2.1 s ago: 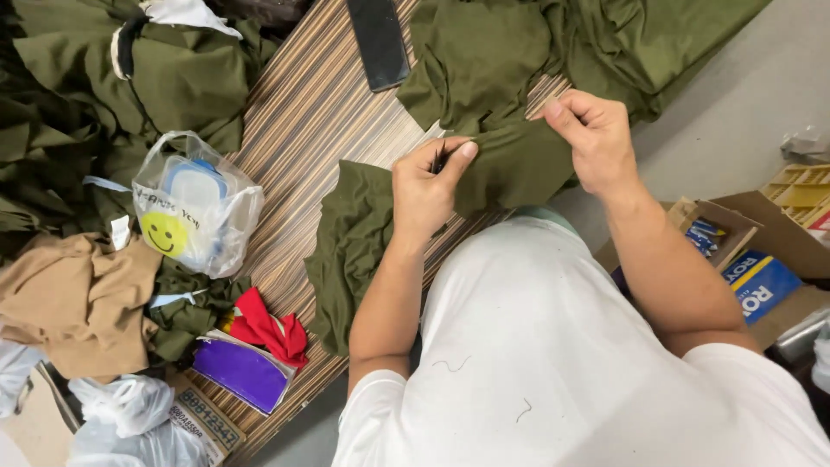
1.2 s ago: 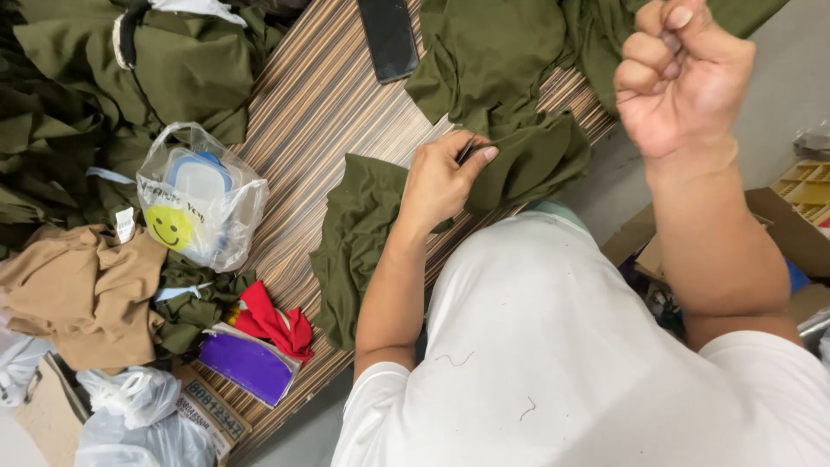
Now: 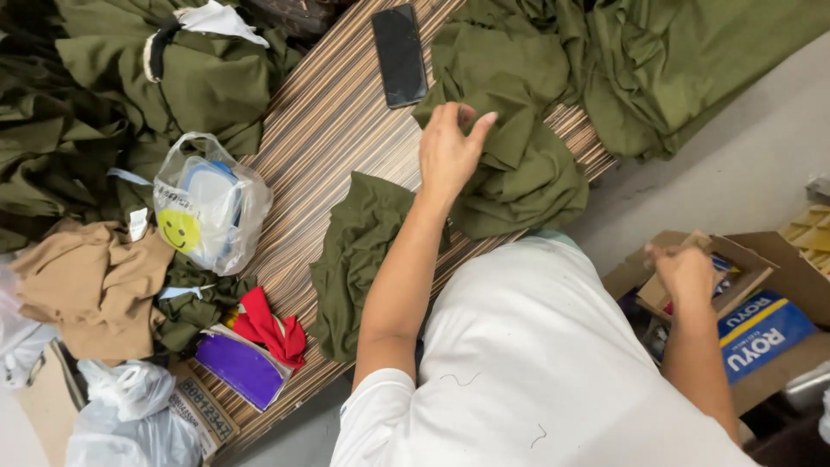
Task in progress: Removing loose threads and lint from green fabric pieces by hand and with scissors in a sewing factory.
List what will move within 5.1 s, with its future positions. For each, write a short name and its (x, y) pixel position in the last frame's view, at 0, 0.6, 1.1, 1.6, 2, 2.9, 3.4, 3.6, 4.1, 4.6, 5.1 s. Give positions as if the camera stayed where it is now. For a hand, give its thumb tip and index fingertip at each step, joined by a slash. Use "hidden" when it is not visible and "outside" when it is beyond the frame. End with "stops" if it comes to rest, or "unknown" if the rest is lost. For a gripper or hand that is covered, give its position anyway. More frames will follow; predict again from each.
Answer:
olive green garment piece: (506, 175) (521, 168) (526, 175) (548, 171) (541, 185) (510, 170) (509, 173) (508, 174) (505, 174) stops
black thread snips: (520, 154) (498, 177) (498, 144) (501, 155) (498, 173) (552, 187) (552, 187) (552, 185) (550, 185) (543, 180) (536, 179)
left hand: (494, 117)/(473, 119) (511, 175)/(505, 168) (519, 142)/(515, 140) (530, 159)/(536, 146) (537, 174)/(537, 168) (555, 199)/(543, 154) (558, 201)/(543, 162) (557, 201)/(543, 163) (555, 201)/(540, 163) (550, 196)/(535, 161) (545, 191)/(530, 157)
right hand: (642, 243)/(661, 247) (517, 107)/(526, 108) (560, 174)/(552, 158) (548, 159)/(549, 136) (550, 164)/(547, 166) (564, 166)/(549, 157) (566, 165)/(552, 161) (566, 165)/(551, 163) (564, 166)/(549, 164) (558, 167)/(544, 162) (543, 172)/(536, 167)

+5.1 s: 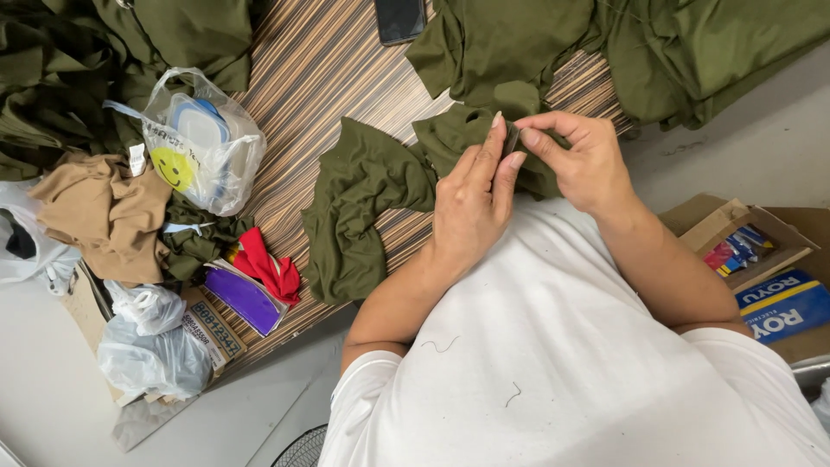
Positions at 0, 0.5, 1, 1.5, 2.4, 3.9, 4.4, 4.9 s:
olive green garment piece: (473, 128) (474, 126) (480, 143) (478, 116) (505, 137) (504, 150) (505, 144) (502, 130)
black thread snips: (508, 143) (507, 162) (412, 175) (487, 150) (397, 146) (456, 141) (453, 135) (493, 168)
left hand: (517, 158)/(503, 118) (522, 165)/(508, 124) (452, 154)/(418, 115) (517, 140)/(510, 142) (433, 135)/(436, 157) (492, 134)/(492, 130) (483, 133)/(481, 140) (504, 173)/(504, 165)
right hand: (525, 132)/(520, 125) (514, 153)/(517, 145) (513, 145)/(509, 137) (512, 144)/(507, 119) (573, 141)/(567, 132) (514, 118)/(518, 119) (583, 59)/(574, 77) (609, 48)/(613, 57)

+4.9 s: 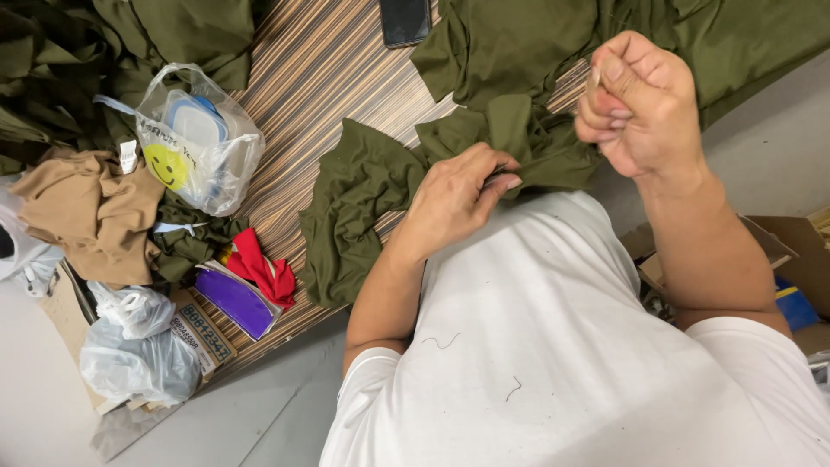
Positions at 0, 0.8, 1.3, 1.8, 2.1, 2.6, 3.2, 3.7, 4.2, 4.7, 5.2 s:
olive green garment piece: (506, 136) (521, 138) (491, 165) (497, 151) (479, 144) (476, 143) (468, 149) (464, 148) (464, 151) (480, 166) (492, 146)
black thread snips: (497, 174) (470, 176) (417, 174) (443, 145) (510, 178) (511, 175) (502, 180) (483, 177) (483, 181) (415, 156) (462, 173)
left hand: (507, 179)/(507, 171) (519, 193)/(511, 162) (451, 160)/(461, 151) (471, 152)/(460, 126) (505, 193)/(511, 150) (513, 194)/(505, 149) (501, 199)/(496, 160) (474, 189)/(495, 182) (487, 194)/(485, 171) (443, 150)/(446, 155) (487, 172)/(490, 168)
right hand: (609, 60)/(612, 68) (563, 196)/(560, 163) (561, 123)/(550, 130) (534, 147)/(540, 145) (538, 140)/(540, 140) (532, 158)/(531, 153) (518, 167)/(517, 166) (511, 167)/(510, 167) (503, 173)/(498, 176) (551, 161)/(546, 161) (530, 166)/(527, 169)

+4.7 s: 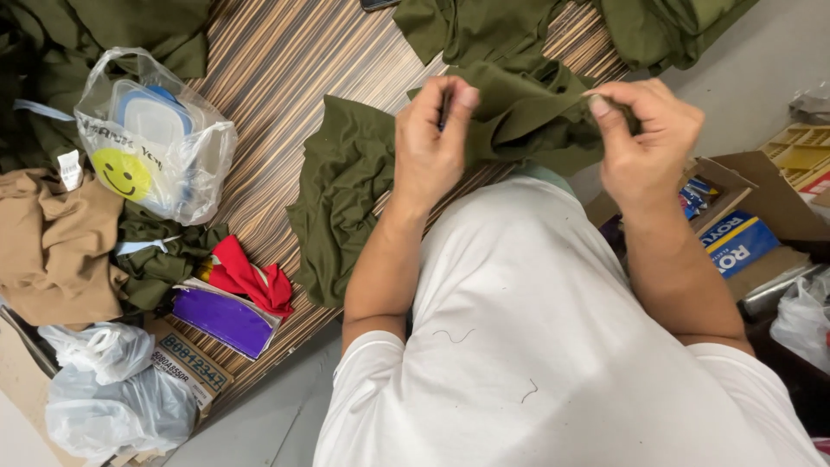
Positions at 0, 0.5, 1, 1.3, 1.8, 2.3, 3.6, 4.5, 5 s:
olive green garment piece: (512, 114) (524, 91) (513, 122) (519, 126) (540, 118) (605, 108) (546, 40) (529, 54) (532, 51)
black thread snips: (444, 110) (498, 122) (463, 111) (466, 117) (523, 119) (571, 136) (596, 59) (582, 73) (578, 69)
left hand: (477, 97)/(476, 106) (529, 115)/(529, 113) (495, 105)/(508, 101) (504, 107)/(517, 95) (558, 106)/(571, 92) (590, 110)/(596, 102) (594, 79)/(589, 14) (586, 92)/(576, 35) (577, 91)/(570, 38)
right hand: (586, 99)/(581, 100) (564, 108)/(560, 113) (530, 107)/(533, 100) (568, 115)/(558, 121) (552, 121)/(562, 101) (628, 93)/(623, 98) (588, 47)/(581, 36) (581, 69)/(576, 58) (582, 64)/(574, 58)

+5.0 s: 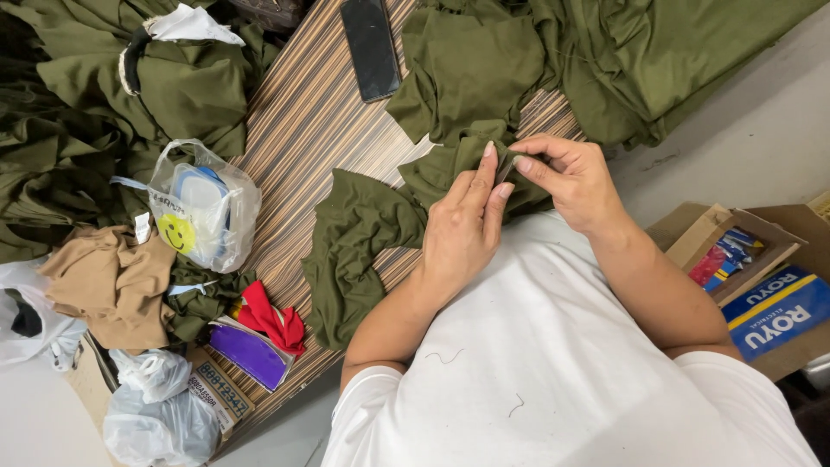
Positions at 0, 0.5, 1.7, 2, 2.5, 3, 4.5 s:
olive green garment piece: (469, 153) (466, 156) (498, 187) (496, 189) (515, 194) (509, 185) (476, 183)
black thread snips: (502, 171) (501, 172) (465, 173) (457, 166) (473, 199) (468, 175) (439, 172)
left hand: (504, 188)/(493, 147) (502, 191)/(492, 151) (478, 154)/(477, 153) (473, 157)/(470, 157) (495, 192)/(487, 198) (486, 167)/(483, 164) (454, 164)/(454, 162)
right hand: (518, 161)/(512, 155) (516, 162)/(510, 160) (502, 166)/(497, 163) (502, 161)/(501, 159) (495, 167)/(495, 176) (502, 151)/(498, 161) (475, 156)/(474, 155)

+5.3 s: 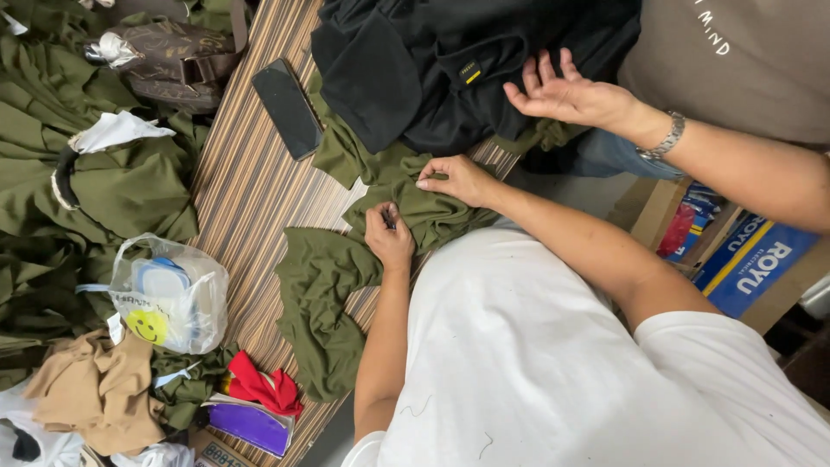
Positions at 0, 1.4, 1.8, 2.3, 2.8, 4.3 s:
right hand: (417, 187)/(417, 182) (425, 180)/(424, 178) (428, 179)/(427, 177) (433, 180)/(430, 177) (430, 177)/(428, 175) (425, 174)/(425, 172)

